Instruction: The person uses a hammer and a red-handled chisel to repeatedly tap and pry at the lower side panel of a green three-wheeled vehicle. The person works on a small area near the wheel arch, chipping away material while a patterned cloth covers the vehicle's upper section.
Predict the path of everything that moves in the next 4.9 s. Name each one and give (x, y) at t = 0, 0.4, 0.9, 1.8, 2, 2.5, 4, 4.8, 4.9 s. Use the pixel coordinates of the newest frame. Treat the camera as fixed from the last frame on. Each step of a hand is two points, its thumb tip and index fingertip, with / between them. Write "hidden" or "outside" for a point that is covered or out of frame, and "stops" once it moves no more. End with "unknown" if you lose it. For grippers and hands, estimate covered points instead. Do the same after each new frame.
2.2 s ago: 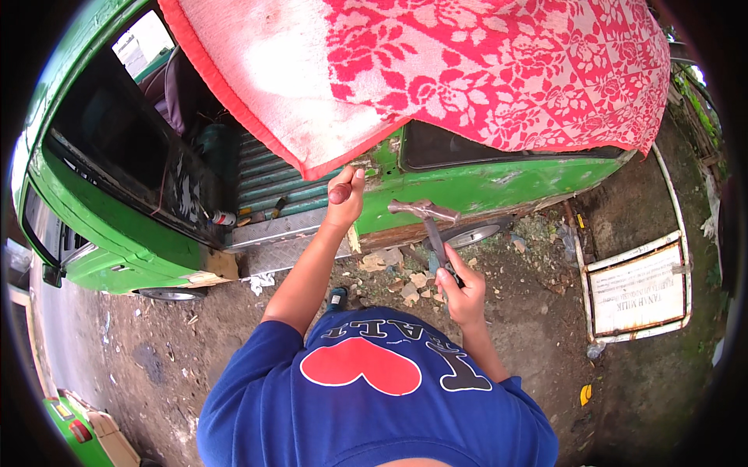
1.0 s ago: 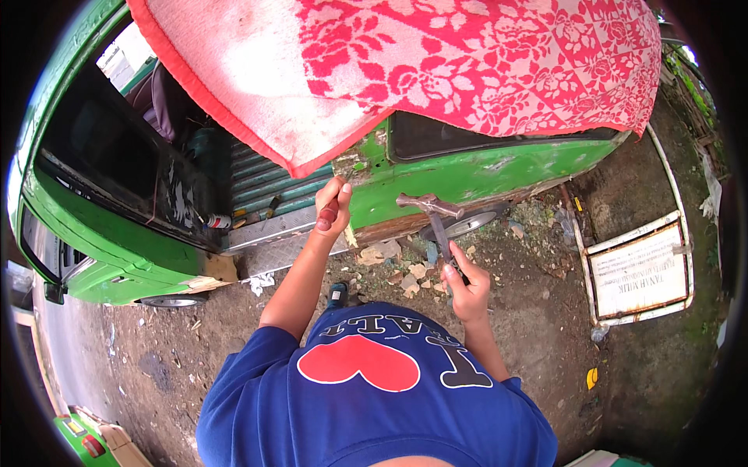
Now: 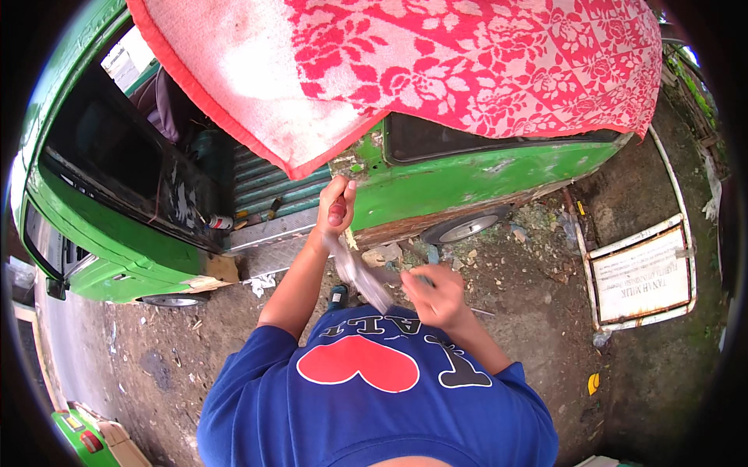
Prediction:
metal hammer: (383, 276) (422, 244) (425, 248) (427, 250) (427, 252) (424, 246) (464, 243) (485, 234) (482, 235)
red-handled chisel: (339, 205) (328, 217) (328, 211) (333, 221) (331, 218) (332, 210) (399, 197) (415, 191) (416, 189)
left hand: (351, 180)/(345, 192) (345, 190)/(340, 201) (346, 184)/(341, 197) (347, 196)/(345, 194) (345, 195)/(346, 194) (351, 186)/(350, 186) (406, 179)/(390, 186) (410, 186)/(409, 182) (411, 184)/(409, 181)
right hand: (406, 283)/(398, 270) (434, 273)/(435, 250) (435, 281)/(437, 257) (434, 286)/(437, 261) (438, 284)/(439, 260) (434, 277)/(437, 254) (460, 275)/(468, 250) (477, 269)/(487, 244) (475, 269)/(484, 243)

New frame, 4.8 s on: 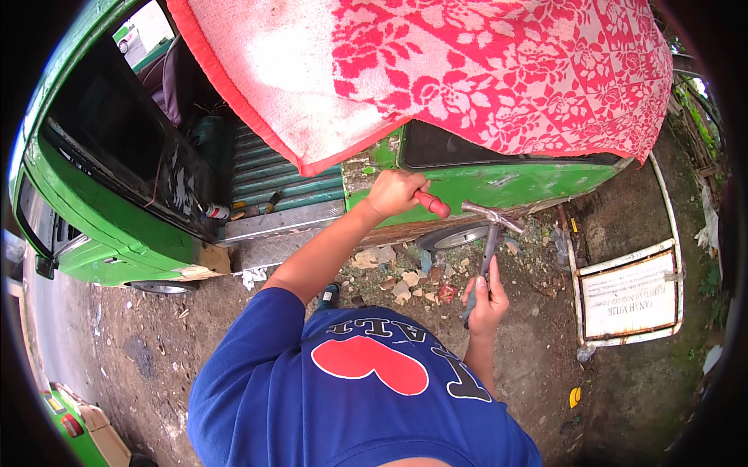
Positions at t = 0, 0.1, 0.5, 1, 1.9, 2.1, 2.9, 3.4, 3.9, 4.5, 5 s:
metal hammer: (490, 246) (487, 247) (484, 240) (450, 233) (485, 238) (494, 244) (508, 234) (500, 240) (497, 264) (501, 251) (485, 256)
left hand: (419, 193)/(419, 189) (420, 191)/(420, 188) (420, 185)/(417, 183) (423, 183)/(417, 182) (421, 187)/(423, 183) (423, 187)/(424, 182) (425, 190)/(407, 196) (424, 184)/(407, 190) (423, 181)/(407, 186) (428, 188)/(417, 190) (426, 189)/(403, 193)
right hand: (480, 279)/(491, 255) (478, 279)/(488, 255) (476, 273)/(485, 249) (458, 267)/(464, 242) (478, 271)/(488, 248) (486, 274)/(498, 251) (495, 264)/(508, 241) (488, 273)/(500, 249) (482, 289)/(496, 264) (484, 283)/(498, 259) (470, 287)/(483, 263)

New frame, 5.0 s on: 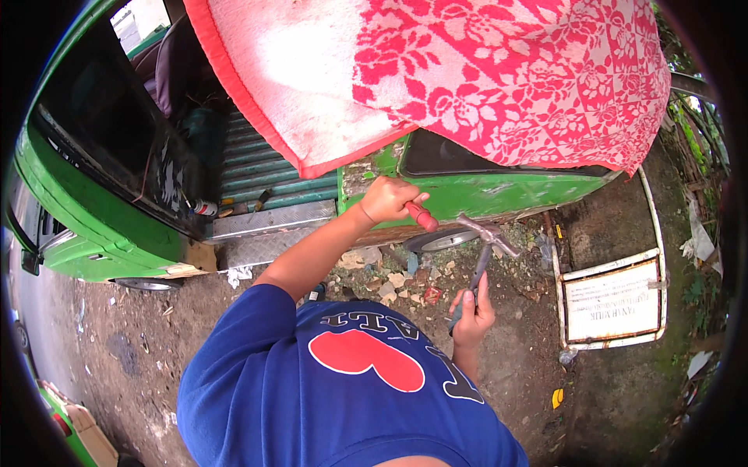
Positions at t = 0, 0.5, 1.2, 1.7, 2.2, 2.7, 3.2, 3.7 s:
metal hammer: (482, 265) (484, 277) (456, 247) (492, 257) (484, 252) (505, 275) (494, 259) (491, 253)
red-handled chisel: (416, 211) (415, 201) (406, 186) (408, 225) (403, 222) (411, 199) (409, 219) (412, 220)
left hand: (427, 197)/(404, 200) (426, 187)/(405, 192) (416, 184)/(408, 190) (420, 207)/(395, 210) (414, 202)/(391, 206) (422, 184)/(401, 193) (419, 198)/(398, 203) (420, 200)/(400, 204)
right hand: (467, 294)/(480, 271) (458, 290)/(470, 269) (455, 283)/(467, 259) (473, 287)/(490, 265) (468, 281)/(483, 259) (471, 291)/(490, 268) (477, 289)/(495, 264) (476, 284)/(488, 261)

